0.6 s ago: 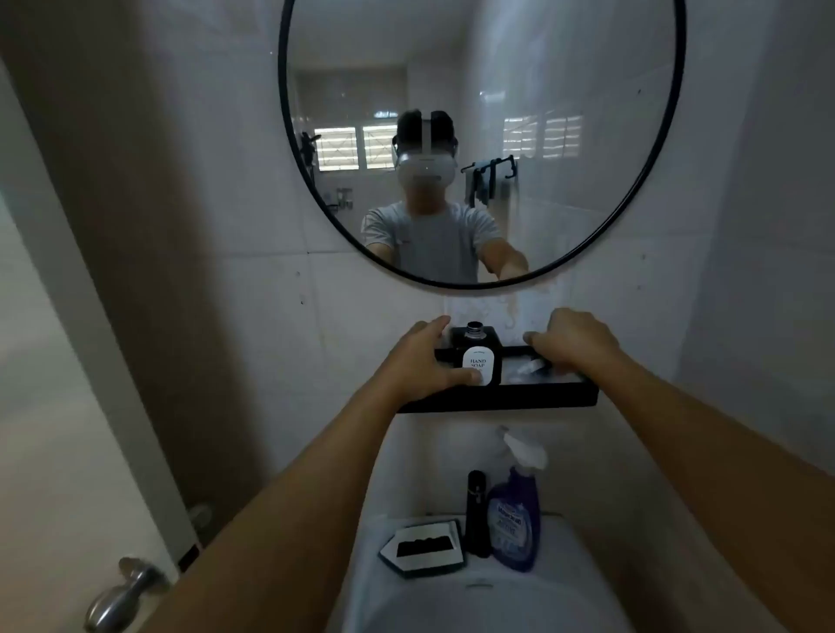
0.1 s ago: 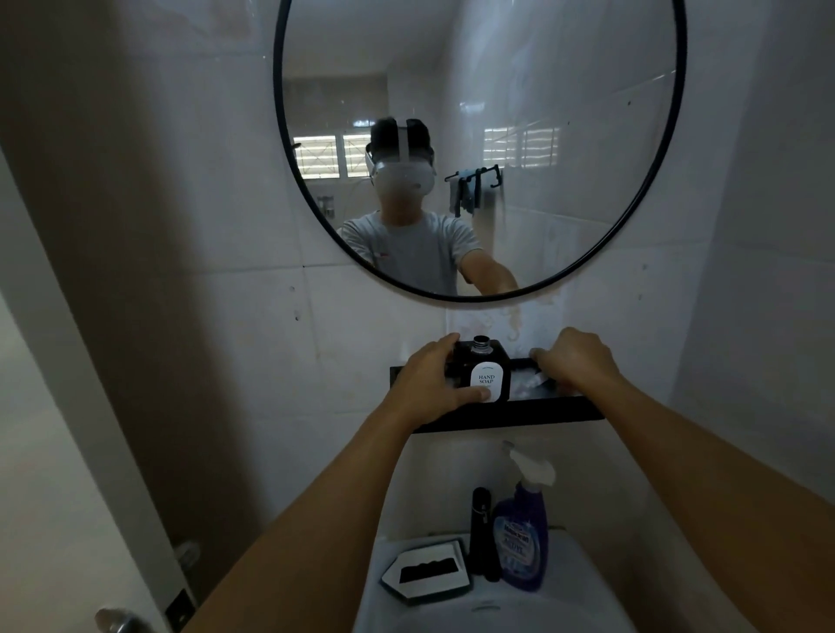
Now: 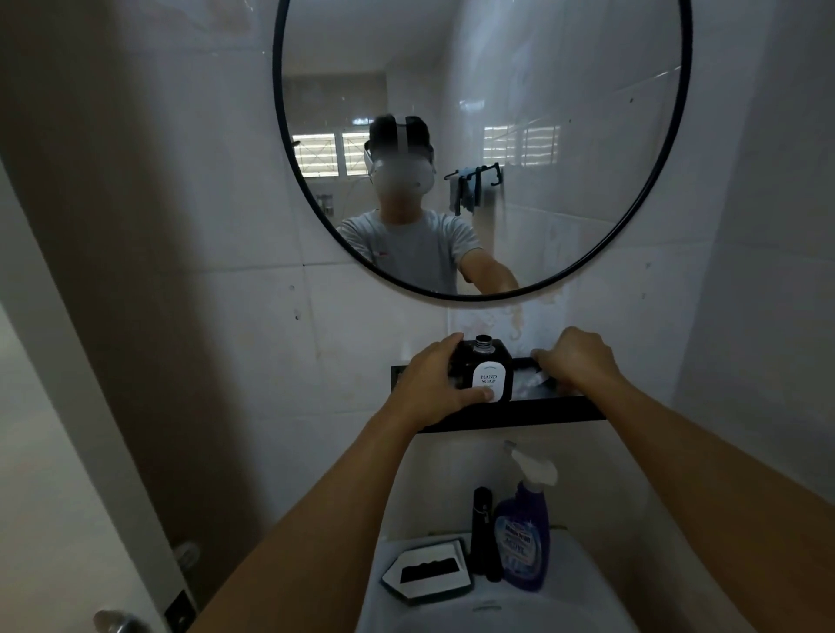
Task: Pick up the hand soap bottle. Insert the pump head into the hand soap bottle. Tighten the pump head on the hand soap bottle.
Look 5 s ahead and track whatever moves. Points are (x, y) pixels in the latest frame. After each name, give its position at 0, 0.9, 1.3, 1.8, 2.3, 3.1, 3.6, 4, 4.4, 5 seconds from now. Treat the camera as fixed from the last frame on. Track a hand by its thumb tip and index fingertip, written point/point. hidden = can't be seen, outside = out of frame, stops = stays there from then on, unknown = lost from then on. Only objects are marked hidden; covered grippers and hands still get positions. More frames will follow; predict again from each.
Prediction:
black pump head with white tube: (543, 377) (501, 267) (494, 284) (485, 310) (486, 316) (484, 327) stops
left hand: (492, 397)/(459, 334) (489, 395)/(468, 344) (489, 396)/(468, 343) (490, 395)/(468, 342) (491, 394)/(470, 341) stops
right hand: (534, 354)/(557, 360) (496, 271)/(498, 254) (489, 286)/(493, 272) (480, 313)/(486, 296) (481, 317)/(489, 302) (476, 333)/(485, 323) (491, 344)/(489, 328) stops

